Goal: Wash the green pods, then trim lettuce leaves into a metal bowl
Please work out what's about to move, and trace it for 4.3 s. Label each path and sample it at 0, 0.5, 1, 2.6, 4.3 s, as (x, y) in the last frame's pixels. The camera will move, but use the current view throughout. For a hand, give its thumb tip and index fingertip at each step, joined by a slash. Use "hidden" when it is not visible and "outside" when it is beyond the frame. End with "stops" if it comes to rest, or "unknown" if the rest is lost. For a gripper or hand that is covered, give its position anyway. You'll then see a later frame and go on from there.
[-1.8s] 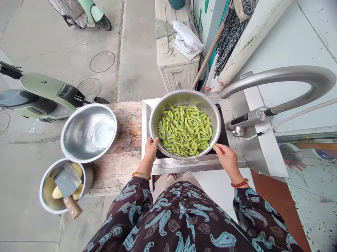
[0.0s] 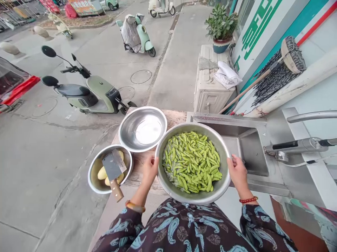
left hand: (158, 157)/(157, 159) (188, 148)/(180, 137) (181, 147)/(182, 138) (186, 157)/(180, 147) (197, 164)/(183, 146)
right hand: (230, 158)/(230, 158) (193, 150)/(199, 139) (202, 148)/(201, 139) (198, 152)/(202, 148) unknown

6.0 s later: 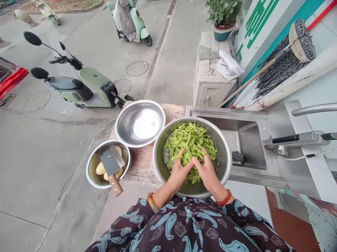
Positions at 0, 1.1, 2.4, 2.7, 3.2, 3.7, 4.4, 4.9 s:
bunch of green pods: (191, 148) (190, 150) (185, 158) (185, 159) (190, 159) (191, 165) (193, 164) (187, 153)
right hand: (193, 157)/(199, 146) (193, 142)/(194, 133) (189, 136)/(189, 130) (189, 135)/(192, 129) (195, 155)/(190, 146) (191, 152)/(190, 145) (191, 160)/(192, 148) (186, 147)/(187, 136)

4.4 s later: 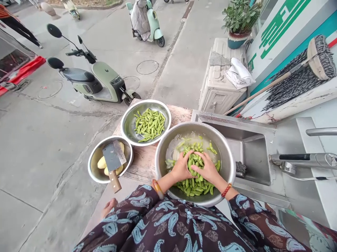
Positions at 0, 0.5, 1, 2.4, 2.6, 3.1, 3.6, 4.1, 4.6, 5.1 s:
bunch of green pods: (195, 168) (191, 158) (148, 125) stops
left hand: (197, 178)/(193, 149) (193, 166)/(192, 139) (144, 129)/(137, 116) (190, 200)/(188, 160) (194, 192)/(188, 156) (195, 170)/(188, 141) (148, 126)/(140, 110) (180, 153)/(183, 138) (184, 194)/(190, 163) (196, 190)/(193, 161)
right hand: (193, 165)/(195, 152) (191, 151)/(193, 140) unknown

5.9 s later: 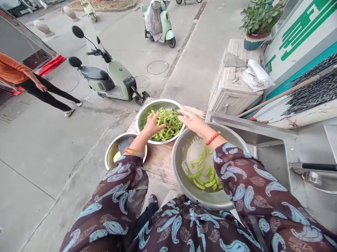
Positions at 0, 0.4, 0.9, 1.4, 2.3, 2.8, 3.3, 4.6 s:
left hand: (166, 125)/(160, 112) (197, 160)/(197, 146) (211, 173)/(207, 162) (206, 162)/(206, 161) (217, 185)/(214, 181) (189, 133)/(188, 130) (168, 128)/(167, 127) (183, 145)/(184, 148)
right hand: (178, 117)/(177, 112) (210, 146)/(209, 138) (204, 166)/(198, 164) (218, 153)/(214, 145) (207, 189)/(202, 178) (183, 138)/(178, 128) (219, 157)/(214, 152) (194, 145)/(190, 140)

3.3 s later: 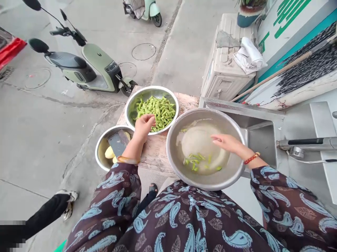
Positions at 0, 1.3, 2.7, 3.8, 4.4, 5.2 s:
large steel basin: (206, 149) (206, 149) (206, 149) (202, 150) (216, 148) (255, 138)
left hand: (158, 117)/(158, 117) (176, 133)/(177, 136) (170, 143)/(170, 140) (175, 146)/(175, 141) (198, 139)/(193, 126) (299, 102)/(281, 99)
right hand: (213, 142)/(208, 138) (188, 133)/(183, 128) (184, 147)/(182, 144) (243, 147)/(254, 140) (241, 161)/(239, 156) (249, 165)/(248, 166)

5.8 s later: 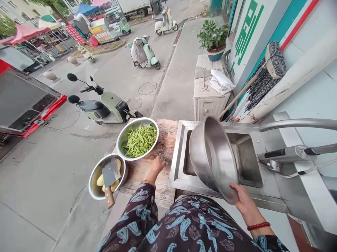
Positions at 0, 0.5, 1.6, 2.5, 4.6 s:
large steel basin: (213, 158) (210, 159) (212, 155) (205, 153) (204, 153)
single green pod: hidden hidden (228, 148) (213, 144) (220, 151)
left hand: (165, 162)/(163, 160) (162, 155)/(162, 154) (193, 166)/(191, 159) (187, 167)/(184, 158) (186, 167)/(184, 159)
right hand: (229, 183)/(230, 183) (236, 179)/(240, 177) (246, 158)/(243, 154) (210, 149)/(207, 147) (228, 168)/(228, 168)

